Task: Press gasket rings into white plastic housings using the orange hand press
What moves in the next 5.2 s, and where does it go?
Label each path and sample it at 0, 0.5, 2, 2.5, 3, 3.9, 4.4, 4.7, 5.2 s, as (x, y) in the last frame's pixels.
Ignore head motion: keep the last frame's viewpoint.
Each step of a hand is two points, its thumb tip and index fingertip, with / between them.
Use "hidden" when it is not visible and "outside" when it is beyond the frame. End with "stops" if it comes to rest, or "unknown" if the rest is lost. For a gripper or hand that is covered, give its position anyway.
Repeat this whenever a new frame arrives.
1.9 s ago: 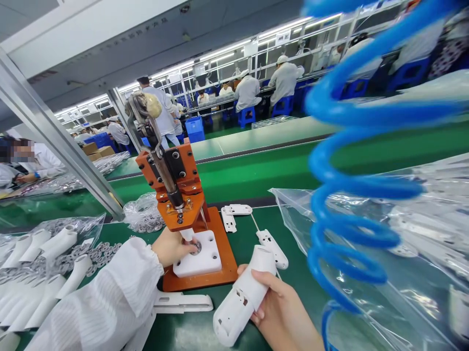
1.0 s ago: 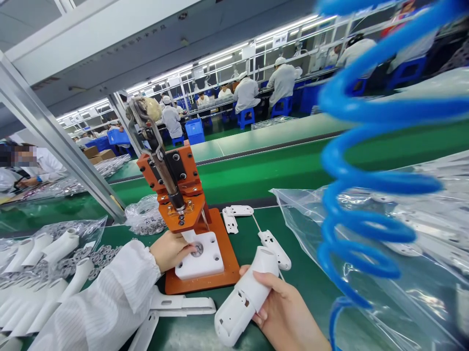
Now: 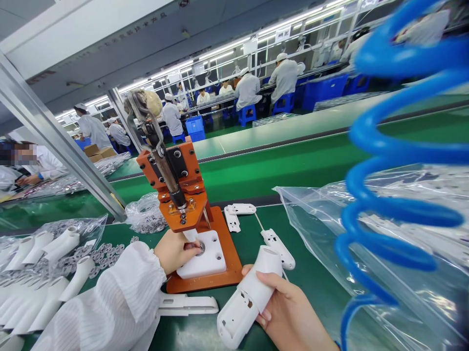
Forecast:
white plastic housing: (249, 296) (249, 297) (251, 289) hidden hidden (249, 283) (248, 289) stops
gray gasket ring: (199, 248) (200, 248) (201, 250) (201, 249) (196, 269) outside hidden hidden hidden
left hand: (196, 248)/(198, 251) (197, 247)/(198, 250) (200, 248)/(204, 250) (199, 243)/(202, 249) (183, 236)/(181, 237) outside (145, 221)/(145, 223) (136, 199)/(136, 198) (136, 233)/(133, 234)

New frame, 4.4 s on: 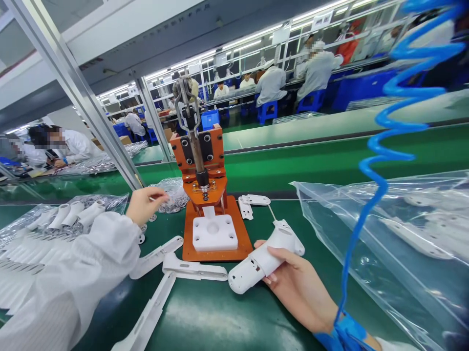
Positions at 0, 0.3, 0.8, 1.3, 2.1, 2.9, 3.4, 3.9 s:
white plastic housing: (262, 261) (263, 260) (260, 260) (259, 263) (259, 263) (261, 266) (267, 280) (220, 282)
gray gasket ring: hidden hidden hidden (157, 221) (189, 225) (213, 228) stops
left hand: (170, 198)/(169, 201) (160, 180)/(158, 180) (155, 212)/(152, 213) (161, 221)/(154, 218) (185, 230)/(185, 222) (212, 226)/(211, 226) (209, 251)/(220, 245) (225, 305)/(219, 306)
right hand: (264, 245)/(259, 244) (264, 243)/(258, 243) (263, 243)/(257, 242) (262, 245)/(256, 244) (263, 247)/(256, 245) (265, 247)/(255, 246) (249, 249)/(256, 274) (224, 229)/(227, 270)

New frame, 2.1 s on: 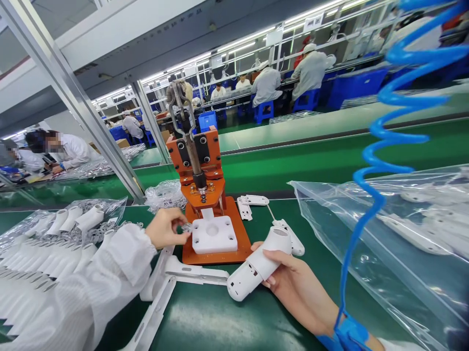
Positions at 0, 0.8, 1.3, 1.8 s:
white plastic housing: (258, 265) (260, 269) (266, 283) (219, 286)
gray gasket ring: (188, 228) (212, 231) stops
left hand: (183, 233)/(184, 225) (211, 229)/(210, 228) (207, 255)/(219, 248) (224, 310)/(218, 311)
right hand: (261, 249)/(254, 247) (263, 248)/(254, 248) (247, 251)/(255, 276) (222, 231)/(226, 273)

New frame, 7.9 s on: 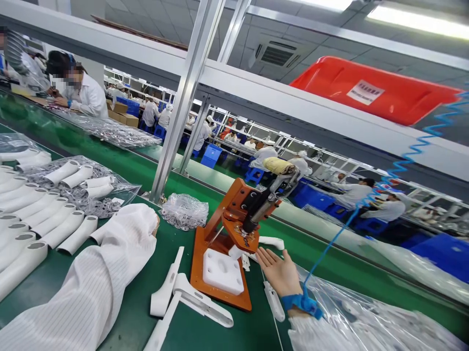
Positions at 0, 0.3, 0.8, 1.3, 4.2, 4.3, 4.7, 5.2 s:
white plastic housing: (202, 302) (202, 302) (202, 302) (202, 302) (232, 314) (231, 309) (232, 300) (226, 297)
gray gasket ring: hidden hidden (212, 261) (223, 266) (223, 266) (223, 266) hidden hidden
press lever with padded handle: (278, 166) (278, 166) (278, 166) (278, 166) (278, 166) (278, 166) (278, 166) (295, 162)
right hand: (280, 244)/(268, 241) (279, 255)/(273, 254) (258, 257)/(254, 267) (253, 277)/(246, 290) unknown

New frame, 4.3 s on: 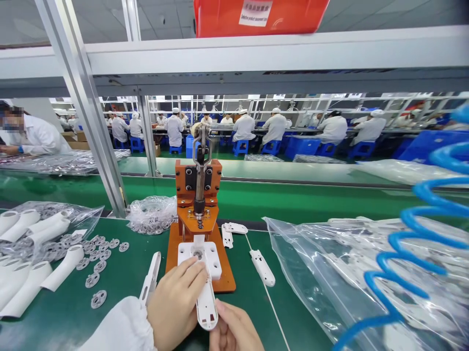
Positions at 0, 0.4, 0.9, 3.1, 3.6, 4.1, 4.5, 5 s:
white plastic housing: (205, 297) (206, 287) (202, 285) (215, 269) (211, 268) (251, 247) (266, 213) (266, 213)
gray gasket ring: hidden hidden hidden hidden hidden hidden (129, 250) (158, 250)
press lever with padded handle: (199, 131) (199, 131) (205, 119) (199, 130) stops
left hand: (199, 289)/(211, 274) (196, 282)/(209, 276) (188, 282)/(210, 278) (197, 273)/(196, 276) (173, 274)/(182, 255) (129, 246)/(127, 244) (133, 253)/(131, 244) (159, 252)/(158, 248)

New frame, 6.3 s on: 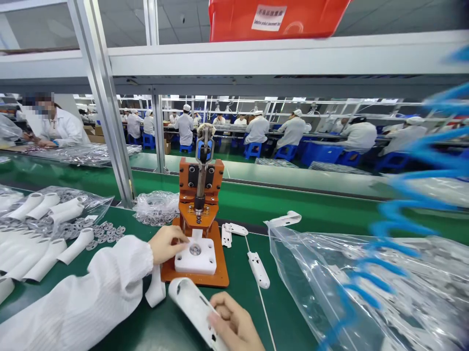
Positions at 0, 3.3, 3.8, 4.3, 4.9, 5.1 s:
white plastic housing: (199, 312) hidden hidden hidden (236, 202) (236, 202)
curved white plastic tube: (76, 246) (76, 246) (76, 246) (76, 246) (79, 243) (87, 239)

